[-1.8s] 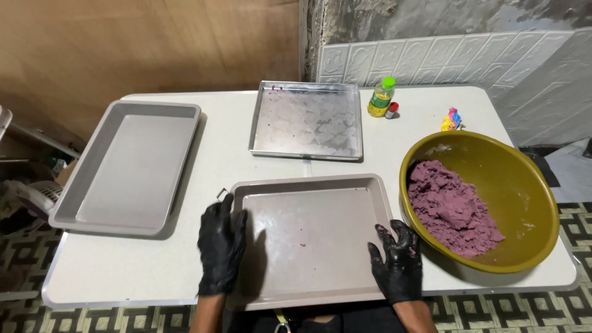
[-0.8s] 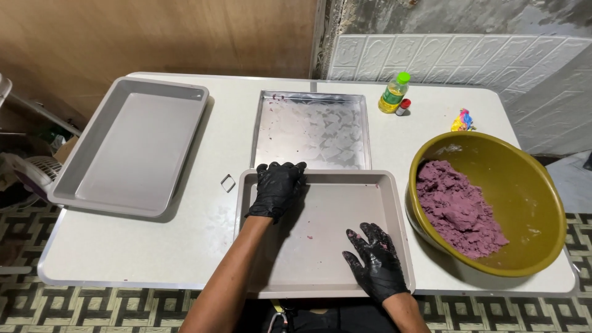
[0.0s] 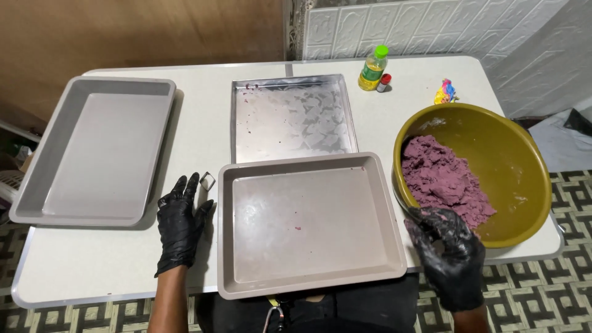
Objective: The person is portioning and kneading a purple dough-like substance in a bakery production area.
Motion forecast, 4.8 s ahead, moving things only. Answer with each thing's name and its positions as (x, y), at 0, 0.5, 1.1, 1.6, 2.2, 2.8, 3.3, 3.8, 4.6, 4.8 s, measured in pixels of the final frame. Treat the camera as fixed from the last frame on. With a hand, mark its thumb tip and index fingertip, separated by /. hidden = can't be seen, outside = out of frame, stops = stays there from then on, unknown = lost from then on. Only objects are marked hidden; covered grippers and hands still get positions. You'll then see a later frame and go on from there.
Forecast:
small metal diamond cutter: (207, 181) (201, 186) (291, 232) (294, 231) (297, 230) (298, 228) (292, 230) (291, 223) (290, 230) (285, 232)
handful of purple dough: hidden hidden hidden (444, 180) (431, 182) (470, 163) (352, 207) (335, 200) (338, 215) (342, 215)
left hand: (209, 202)/(195, 175) (203, 195)/(199, 196) (287, 240)/(289, 225) (290, 240)/(291, 232) (294, 238)/(295, 224) (294, 238)/(297, 230) (287, 238)/(292, 230) (284, 234)/(288, 223) (283, 236)/(287, 225) (285, 241)/(282, 234)
right hand: (409, 235)/(422, 215) (297, 229)/(298, 226) (437, 180)/(454, 155) (443, 192)/(429, 171) (427, 181)/(423, 167) (448, 161)/(449, 155) (343, 215)/(335, 197) (327, 209)/(324, 199) (350, 215)/(341, 202) (350, 219)/(353, 193)

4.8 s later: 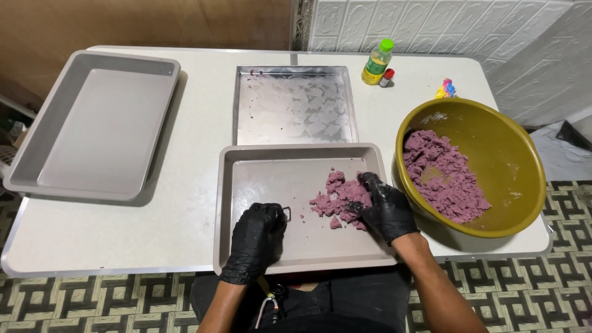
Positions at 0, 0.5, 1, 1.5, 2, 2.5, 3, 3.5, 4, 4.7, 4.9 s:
small purple dough piece: hidden (308, 220) (283, 218) (282, 216) (283, 217) (284, 218) (283, 219) (287, 217) (282, 217) (280, 218) (280, 222)
left hand: (284, 223)/(282, 217) (283, 232)/(279, 213) (284, 226)/(281, 216) (283, 223)/(281, 218) (279, 232)/(274, 203) (277, 228)/(280, 220) (282, 223)/(283, 211) (283, 228)/(282, 222) (279, 226)/(275, 206) (278, 227)/(272, 220) (270, 230)/(269, 234)
right hand: (350, 204)/(354, 180) (304, 229)/(302, 205) (280, 222)/(278, 211) (285, 220)/(282, 215) (320, 224)/(318, 212) (278, 223)/(280, 212) (283, 211)/(284, 210) (309, 215)/(308, 210) (291, 222)/(291, 196) (283, 215)/(286, 210) (279, 219)/(283, 213)

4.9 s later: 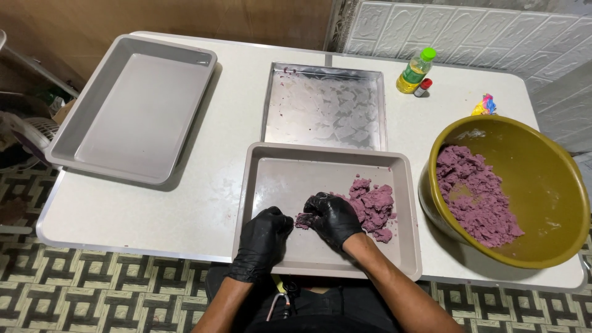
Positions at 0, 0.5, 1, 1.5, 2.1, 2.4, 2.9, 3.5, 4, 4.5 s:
left hand: (292, 226)/(291, 230) (291, 219)/(287, 222) (297, 220)/(296, 220) (294, 223)/(297, 222) (295, 220)/(292, 213) (295, 217)/(290, 217) (306, 218)/(302, 216) (309, 222)/(306, 215) (307, 222)/(299, 221) (310, 227)/(305, 218)
right hand: (302, 216)/(306, 211) (301, 234)/(311, 215) (304, 220)/(304, 211) (299, 216)/(298, 204) (300, 217)/(305, 209) (306, 216)/(307, 207) (319, 216)/(318, 206) (321, 220)/(324, 208) (339, 219)/(339, 211) (337, 220)/(336, 208)

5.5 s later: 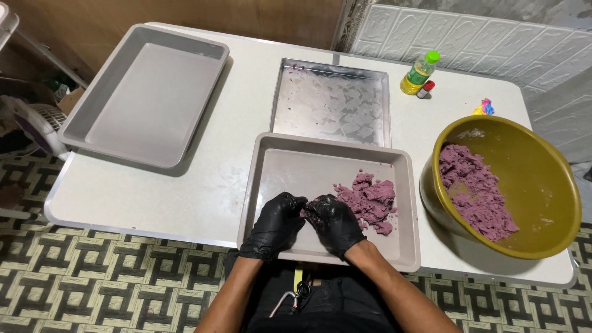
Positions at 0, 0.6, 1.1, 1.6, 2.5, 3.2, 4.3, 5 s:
left hand: (305, 218)/(309, 204) (306, 221)/(304, 204) (303, 217)/(293, 222) (313, 228)/(302, 210) (293, 219)/(294, 196) (291, 224)/(282, 195) (307, 224)/(306, 202) (302, 222)/(300, 210)
right hand: (306, 216)/(305, 211) (313, 206)/(316, 201) (306, 207)/(317, 210) (309, 205)/(315, 207) (310, 210)/(310, 209) (303, 211)/(309, 209) (311, 210)/(310, 211) (311, 223)/(313, 206)

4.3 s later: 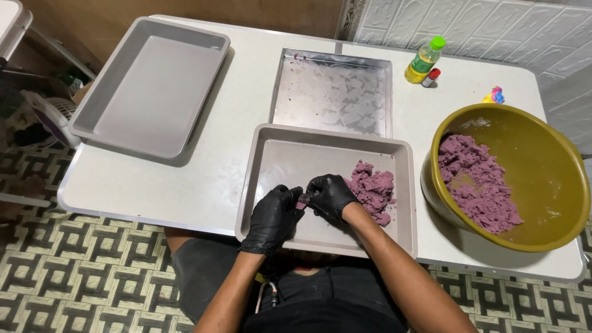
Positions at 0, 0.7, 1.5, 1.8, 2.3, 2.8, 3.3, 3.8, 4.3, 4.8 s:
right hand: (309, 204)/(307, 205) (308, 216)/(311, 200) (307, 210)/(307, 201) (306, 211)/(306, 202) (307, 212)/(305, 204) (305, 214)/(305, 208) (303, 211)/(302, 199) (307, 214)/(307, 200) (306, 217)/(306, 202) (305, 219)/(306, 205)

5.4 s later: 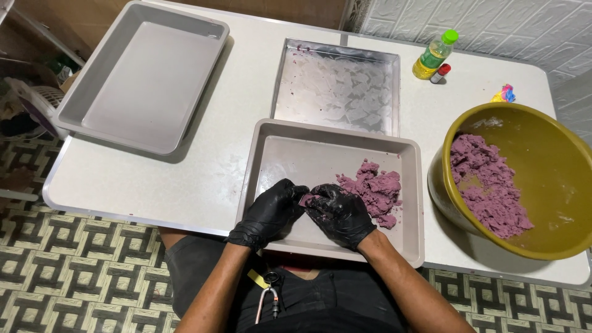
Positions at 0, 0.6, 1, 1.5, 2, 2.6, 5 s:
small metal diamond cutter: (306, 201) (305, 201) (306, 199) (306, 198) (306, 197) (334, 187) hidden
small purple dough piece: (306, 200) (305, 200) (305, 198) (305, 199) (305, 197) (308, 201) (304, 50)
left hand: (305, 207)/(309, 191) (305, 208)/(309, 191) (302, 210)/(307, 192) (305, 211)/(307, 193) (306, 207)/(303, 196) (309, 209)/(304, 194) (292, 54)/(284, 43)
right hand: (309, 212)/(306, 199) (311, 206)/(309, 197) (309, 207)/(308, 202) (309, 205)/(307, 201) (303, 203)/(304, 198) (335, 194)/(338, 190) unknown

